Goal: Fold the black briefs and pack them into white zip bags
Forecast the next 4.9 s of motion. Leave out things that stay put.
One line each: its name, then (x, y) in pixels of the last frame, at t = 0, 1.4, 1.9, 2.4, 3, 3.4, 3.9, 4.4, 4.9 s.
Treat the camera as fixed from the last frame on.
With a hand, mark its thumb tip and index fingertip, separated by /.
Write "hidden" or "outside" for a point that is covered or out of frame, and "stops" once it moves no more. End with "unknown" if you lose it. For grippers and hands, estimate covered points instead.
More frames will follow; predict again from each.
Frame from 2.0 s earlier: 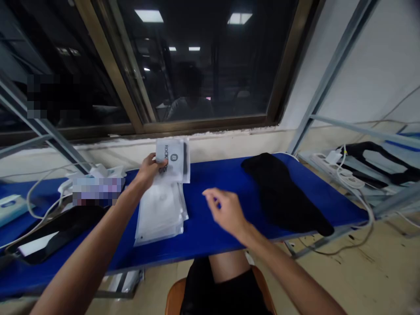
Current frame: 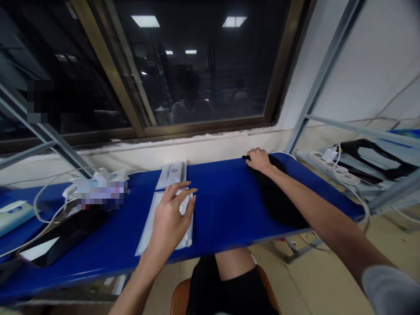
black briefs: hidden hidden hidden (259, 178) (270, 174) (284, 133) (268, 173) (220, 211) (209, 199)
pile of black briefs: (282, 192) (257, 174) stops

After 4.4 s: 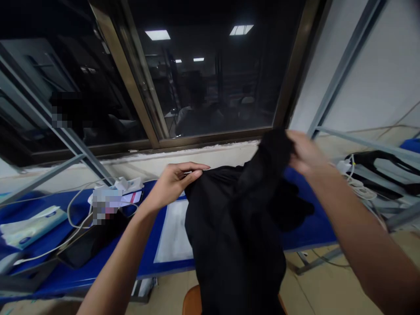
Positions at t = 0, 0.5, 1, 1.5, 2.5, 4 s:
black briefs: (236, 223) (222, 207) (223, 210) (220, 211) (249, 219) (233, 146)
pile of black briefs: (292, 207) (292, 207) (274, 190) (302, 198) stops
left hand: (204, 169)/(209, 166) (206, 238)/(210, 226) (201, 245)/(212, 230) (186, 245)/(202, 232) (180, 157)/(180, 149) (189, 134)/(188, 120)
right hand: (276, 127)/(275, 136) (252, 236)/(243, 237) (257, 188)/(258, 178) (259, 230)/(249, 215) (323, 145)/(307, 139) (281, 130)/(281, 124)

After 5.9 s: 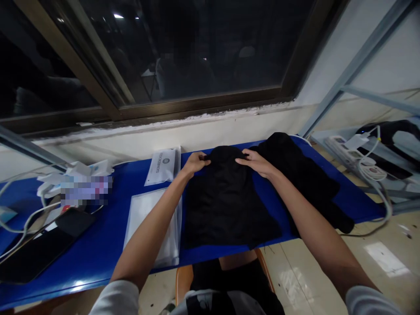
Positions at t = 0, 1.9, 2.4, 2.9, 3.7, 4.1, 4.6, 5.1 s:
black briefs: (226, 199) (219, 180) (221, 157) (229, 164) (225, 195) (226, 205) (226, 209) (228, 199)
left hand: (212, 160)/(207, 158) (211, 156)/(204, 151) (214, 149)/(208, 136) (203, 145)/(203, 154) (202, 178)/(210, 164) (216, 183)/(213, 184) (195, 194)/(203, 186) (204, 181)/(210, 176)
right hand: (235, 160)/(240, 159) (239, 160)/(242, 157) (242, 151)/(245, 146) (264, 146)/(264, 149) (254, 159)/(246, 150) (236, 170)/(223, 174) (240, 183)/(228, 171) (249, 171)/(242, 173)

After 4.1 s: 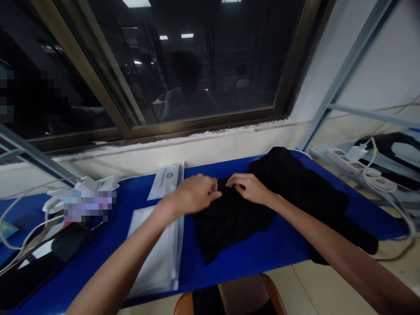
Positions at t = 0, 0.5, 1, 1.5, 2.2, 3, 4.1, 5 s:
black briefs: (230, 219) (230, 222) (232, 212) (237, 213) (233, 217) (229, 205) (244, 265) (239, 235)
left hand: (218, 194)/(216, 195) (198, 204)/(206, 196) (207, 193)/(213, 188) (220, 243)/(225, 231) (222, 239)/(220, 214) (221, 197)/(220, 194) (223, 231)/(238, 218) (225, 207)/(222, 202)
right hand: (239, 182)/(226, 186) (244, 194)/(231, 183) (252, 183)/(245, 185) (277, 198)/(268, 196) (248, 209)/(238, 197) (256, 182)/(248, 173) (272, 314)/(255, 306) (302, 282)/(263, 258)

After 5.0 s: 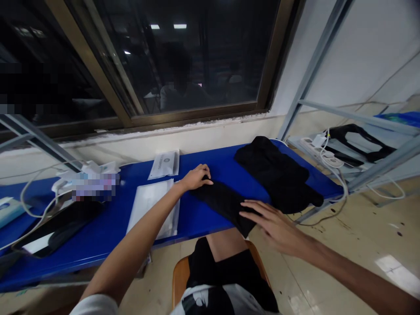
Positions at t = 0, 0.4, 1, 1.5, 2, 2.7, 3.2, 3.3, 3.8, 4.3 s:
black briefs: (223, 201) (217, 195) (220, 193) (223, 195) (224, 180) (218, 184) (221, 189) (220, 189) (215, 191) (217, 196)
left hand: (213, 183)/(211, 181) (190, 181)/(192, 179) (205, 183)/(209, 178) (217, 190)/(221, 184) (207, 180)/(214, 179) (211, 198)/(210, 192) (211, 201)/(211, 191) (212, 202)/(213, 194) (214, 203)/(216, 201) (205, 203)/(202, 199)
right hand: (264, 225)/(238, 212) (244, 194)/(244, 192) (247, 193)/(247, 194) (237, 192)/(239, 190) (241, 198)/(229, 196) (214, 171)/(211, 171) (217, 176)/(212, 177) (218, 178)/(212, 178) (210, 187)/(203, 189) (212, 187)/(220, 179)

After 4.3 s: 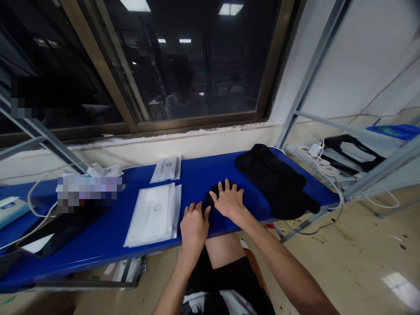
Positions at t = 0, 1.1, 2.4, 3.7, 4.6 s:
black briefs: (219, 200) (227, 220) (232, 202) (238, 217) (223, 211)
white ROCKBROS zip bag: (153, 214) (153, 214) (152, 212) (204, 204) (197, 218)
left hand: (206, 207)/(204, 203) (215, 204)/(212, 191) (162, 206)/(164, 198) (178, 215)/(165, 192) (203, 220)/(196, 215)
right hand: (213, 192)/(221, 184) (232, 184)/(215, 189) (238, 196)/(233, 193) (226, 205)/(222, 202) (211, 226)/(203, 202)

